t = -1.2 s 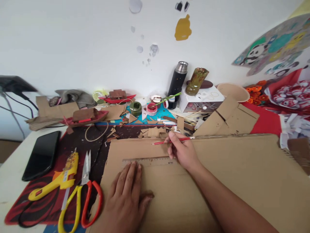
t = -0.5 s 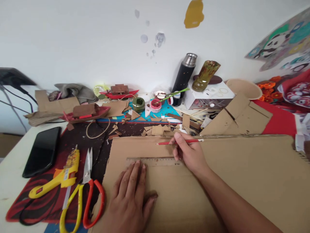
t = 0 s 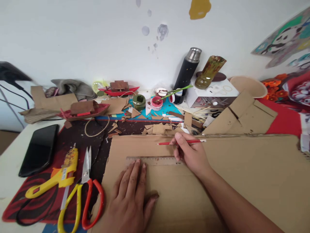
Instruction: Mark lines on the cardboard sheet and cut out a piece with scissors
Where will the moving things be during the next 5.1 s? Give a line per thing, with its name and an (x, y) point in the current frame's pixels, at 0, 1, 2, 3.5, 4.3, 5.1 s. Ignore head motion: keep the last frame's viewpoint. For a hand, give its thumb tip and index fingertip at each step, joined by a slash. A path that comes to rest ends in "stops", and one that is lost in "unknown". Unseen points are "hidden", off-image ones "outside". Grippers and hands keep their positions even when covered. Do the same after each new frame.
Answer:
right hand: (174, 132)/(171, 145) (174, 133)/(170, 146) (173, 133)/(170, 146) (179, 131)/(174, 145) (177, 134)/(174, 151) (174, 135)/(174, 151)

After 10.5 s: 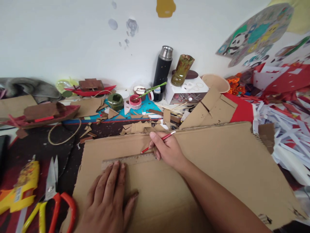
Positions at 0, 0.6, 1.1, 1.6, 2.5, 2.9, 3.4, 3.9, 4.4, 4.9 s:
red pencil: (158, 142) (158, 142) (158, 142) (166, 133) (166, 131) (175, 133) (177, 141) stops
clear ruler: (132, 160) (133, 159) (133, 159) (133, 159) (152, 166) (164, 159) (167, 157) stops
left hand: (133, 192)/(124, 166) (133, 192)/(124, 166) (133, 192)/(124, 165) (132, 192)/(124, 166) (151, 197)/(145, 171) (164, 186)/(157, 163) (164, 186)/(160, 161) stops
right hand: (148, 132)/(150, 148) (148, 132)/(150, 148) (149, 131)/(151, 146) (162, 119)/(160, 136) (164, 115)/(160, 131) (171, 119)/(166, 136) (173, 126)/(169, 143) stops

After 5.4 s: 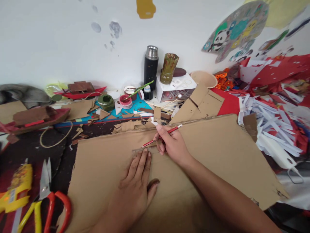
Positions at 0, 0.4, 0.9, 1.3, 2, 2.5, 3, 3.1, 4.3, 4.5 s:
red pencil: (162, 136) (169, 133) (172, 133) (168, 137) stops
right hand: (157, 123)/(156, 140) (163, 120)/(162, 137) (167, 122)/(165, 137) (163, 126)/(162, 140) (160, 126)/(159, 141) stops

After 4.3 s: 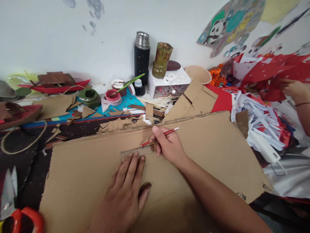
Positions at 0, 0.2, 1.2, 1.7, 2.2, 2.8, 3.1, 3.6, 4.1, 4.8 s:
red pencil: (159, 137) (159, 137) (159, 138) (159, 138) (159, 138) (156, 141) (140, 146) stops
clear ruler: (147, 150) (147, 150) (147, 150) (147, 150) (147, 150) (148, 157) stops
left hand: (148, 181)/(144, 159) (148, 181)/(144, 159) (145, 181)/(144, 159) (147, 180)/(144, 159) (146, 181)/(144, 159) (148, 185)/(147, 166) stops
right hand: (151, 126)/(151, 141) (151, 126)/(151, 141) (150, 127)/(151, 143) (151, 126)/(151, 142) (151, 127)/(151, 142) (149, 127)/(150, 143) (130, 135)/(131, 149) (129, 134)/(130, 148) stops

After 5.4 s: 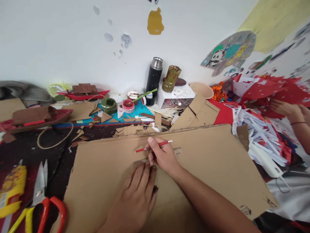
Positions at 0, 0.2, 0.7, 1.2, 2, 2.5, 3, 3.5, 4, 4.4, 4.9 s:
red pencil: (153, 146) (154, 146) (158, 141) (170, 146) stops
right hand: (147, 137)/(146, 149) (149, 135)/(147, 148) (153, 129)/(151, 144) (164, 135)/(163, 148) stops

